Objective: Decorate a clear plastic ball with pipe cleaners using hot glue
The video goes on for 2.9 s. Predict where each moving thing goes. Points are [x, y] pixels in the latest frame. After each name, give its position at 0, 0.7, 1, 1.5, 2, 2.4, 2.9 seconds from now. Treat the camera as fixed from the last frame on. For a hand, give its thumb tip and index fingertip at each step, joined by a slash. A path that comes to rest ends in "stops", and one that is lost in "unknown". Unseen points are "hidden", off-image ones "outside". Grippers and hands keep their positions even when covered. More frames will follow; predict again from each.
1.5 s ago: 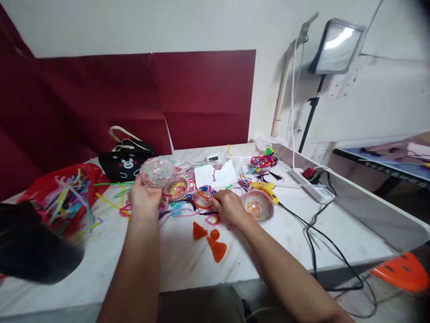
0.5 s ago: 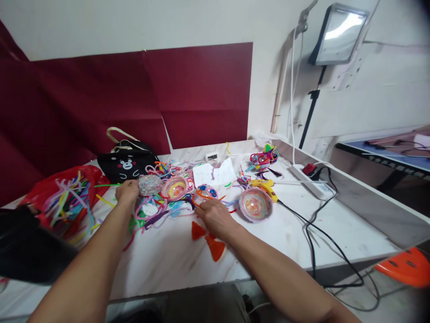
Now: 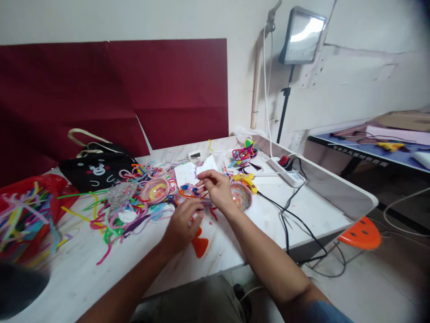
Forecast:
plastic dome wrapped in pipe cleaners: [240, 196] [238, 197] [259, 189] [270, 188] [258, 189] [225, 205] [181, 205]
small orange pipe cleaner triangle: [196, 232] [165, 226] [156, 224] stops
left hand: [201, 212]/[206, 207] [193, 207]/[197, 201] [222, 226]/[228, 214] [241, 209]/[248, 197] [213, 202]/[219, 193] [207, 251]/[222, 234] [170, 209]/[172, 205]
right hand: [205, 180]/[197, 177] [254, 192]/[248, 191] [272, 186]/[266, 184] [282, 184]/[277, 183] [269, 183]/[264, 183] [237, 197]/[231, 196] [190, 198]/[193, 197]

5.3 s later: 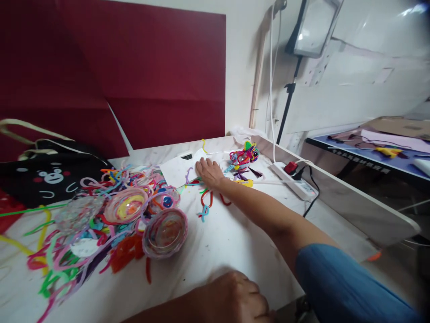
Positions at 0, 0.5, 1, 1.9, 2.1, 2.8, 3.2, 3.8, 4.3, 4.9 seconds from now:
white paper sheet: [188, 169] [201, 147] [246, 233] [242, 267] [247, 253] [233, 266] [240, 265] [233, 261] [223, 259] [223, 259]
left hand: [270, 321]/[258, 315] [267, 319]/[266, 315] outside [222, 286]/[239, 273] [234, 291]/[245, 273] [220, 268]/[234, 250] [229, 273]/[245, 250] [234, 297]/[250, 272] [233, 298]/[245, 276] unknown
right hand: [202, 171]/[198, 165] [212, 139]/[210, 145] [276, 245]/[270, 225] outside/[250, 299] [241, 312]/[232, 290] [240, 305]/[234, 275] [248, 279]/[242, 257] [250, 277]/[246, 260] [214, 196]/[209, 196] [183, 178]/[184, 172]

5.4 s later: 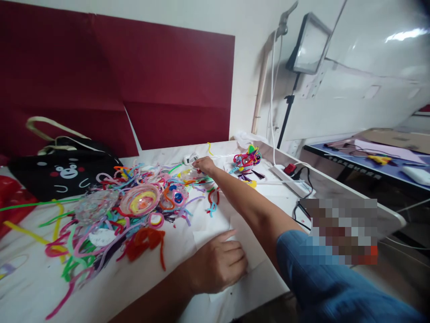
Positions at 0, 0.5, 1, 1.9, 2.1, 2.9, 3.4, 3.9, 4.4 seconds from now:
clear plastic half ball: [190, 162] [207, 161] [234, 231] [236, 237] stops
right hand: [190, 164]/[192, 163] [217, 157]/[214, 159] [243, 217]/[243, 221] [252, 253]/[234, 215] [251, 255]/[235, 214] [251, 266]/[233, 217] [247, 266]/[232, 217] [252, 254]/[234, 215] [247, 258]/[233, 222]

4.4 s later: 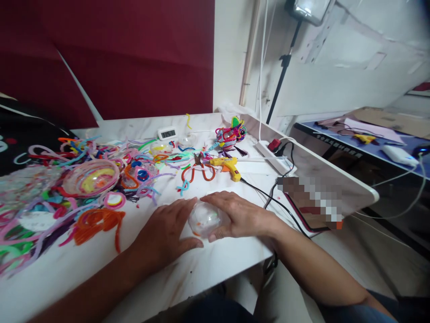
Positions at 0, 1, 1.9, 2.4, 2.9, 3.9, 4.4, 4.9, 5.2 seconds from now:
pale pink pipe cleaner: hidden hidden hidden hidden hidden [204, 170] [203, 180] [201, 183] [201, 184]
short light blue pipe cleaner: [183, 188] [183, 188] [170, 186] [161, 192] [161, 185] hidden hidden hidden hidden
left hand: [200, 241]/[196, 203] [152, 182]/[157, 181] [168, 188]/[171, 190] [169, 188]/[170, 184] [200, 235]/[199, 209] [200, 168]/[200, 171] [202, 179]/[202, 182] [195, 185]/[191, 193] [190, 189]/[187, 197]
right hand: [208, 241]/[199, 203] [204, 187]/[198, 184] [178, 185]/[173, 185] [208, 193]/[203, 190] [206, 228]/[200, 207] [212, 181]/[210, 178] [207, 181]/[203, 182] [213, 181]/[209, 183] [218, 178]/[212, 180]

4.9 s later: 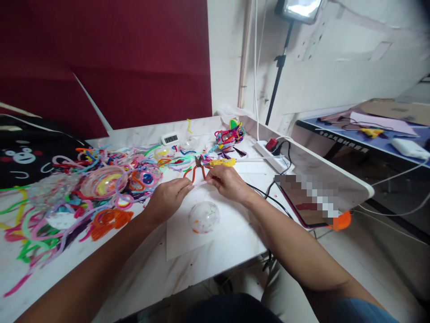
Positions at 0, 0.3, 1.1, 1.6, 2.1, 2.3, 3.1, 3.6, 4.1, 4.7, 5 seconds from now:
yellow hot glue gun: [224, 163] [224, 163] [224, 163] [224, 163] [224, 163] [224, 163] [225, 163] [221, 165] [217, 151] [207, 154] [210, 154]
pale pink pipe cleaner: [200, 184] [200, 184] [195, 187] [193, 191] [180, 183] [184, 181] stops
left hand: [193, 185]/[191, 193] [189, 189]/[187, 197] [182, 191]/[186, 193] [179, 189]/[181, 190] [170, 182]/[174, 182] [172, 183]/[175, 182] [177, 187]/[176, 182] [177, 187]/[177, 183] [177, 188]/[177, 184] [178, 189]/[177, 185] [180, 189]/[177, 181]
right hand: [211, 182]/[208, 184] [216, 179]/[210, 181] [208, 186]/[206, 191] [206, 205]/[207, 204] [222, 180]/[218, 184] [233, 165]/[229, 164] [228, 176]/[234, 169] [229, 163]/[226, 165] [227, 157]/[223, 155] [220, 179]/[219, 164] [218, 170]/[221, 164]

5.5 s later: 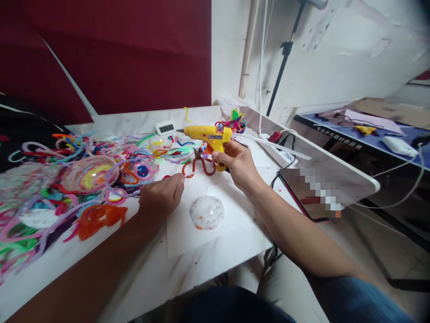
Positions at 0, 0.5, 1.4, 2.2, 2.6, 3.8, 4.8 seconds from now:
clear plastic half ball: [207, 213] [209, 213] [201, 197] stops
yellow hot glue gun: [210, 136] [217, 141] [218, 144] [215, 147] [216, 148] [210, 154] [210, 154]
pale pink pipe cleaner: [188, 177] hidden hidden hidden hidden [177, 170] [178, 172]
left hand: [183, 181]/[181, 180] [216, 232]/[215, 198] [206, 208]/[201, 179] [194, 190]/[194, 180] [182, 182]/[179, 178] [171, 176]/[171, 177] [171, 176]/[172, 178]
right hand: [212, 152]/[215, 143] [216, 154]/[218, 150] [218, 151]/[219, 154] [213, 154]/[215, 157] [214, 154]/[217, 158] [207, 164]/[210, 164] [208, 163]/[212, 165]

